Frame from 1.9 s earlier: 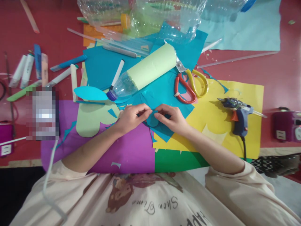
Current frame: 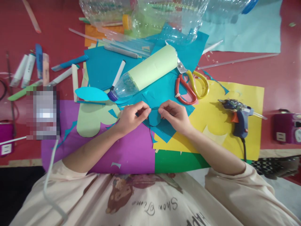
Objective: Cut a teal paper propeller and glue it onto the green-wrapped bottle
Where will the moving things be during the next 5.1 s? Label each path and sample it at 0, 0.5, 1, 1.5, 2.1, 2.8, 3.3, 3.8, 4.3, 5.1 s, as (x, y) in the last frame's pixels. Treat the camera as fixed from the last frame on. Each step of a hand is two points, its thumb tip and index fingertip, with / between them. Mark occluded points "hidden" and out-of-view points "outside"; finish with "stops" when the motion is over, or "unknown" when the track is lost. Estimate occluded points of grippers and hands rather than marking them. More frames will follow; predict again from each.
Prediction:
green-wrapped plastic bottle with teal propeller: (144, 73) (144, 73) (144, 73) (144, 73) (145, 73) (154, 81) (145, 87) (151, 95) stops
small rounded teal paper cutout: (154, 117) (154, 117) (152, 116) (161, 110) (166, 101) hidden hidden hidden hidden (165, 98)
left hand: (151, 109)/(147, 115) (150, 109)/(146, 115) (150, 109)/(147, 114) (152, 112)/(148, 116) (127, 93)/(120, 72) (154, 113)/(145, 98) (150, 119)/(147, 92) (151, 127)/(157, 101) (152, 124)/(156, 99) (153, 126)/(160, 102)
right hand: (157, 110)/(160, 113) (157, 109)/(160, 113) (152, 115)/(157, 116) (155, 111)/(159, 110) (161, 104)/(159, 96) (161, 107)/(161, 85) (155, 110)/(154, 97) (162, 105)/(158, 97) (163, 103)/(156, 96) (226, 121)/(245, 125)

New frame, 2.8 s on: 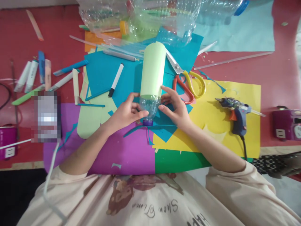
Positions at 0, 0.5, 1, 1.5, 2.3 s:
green-wrapped plastic bottle with teal propeller: (152, 83) (143, 89) (149, 96) stops
left hand: (152, 113)/(144, 99) (148, 120)/(145, 93) (150, 128)/(155, 101) (151, 124)/(154, 100) (152, 126)/(158, 103)
right hand: (159, 107)/(158, 87) (154, 111)/(152, 98) (160, 105)/(156, 98) (161, 104)/(154, 97) (224, 120)/(244, 123)

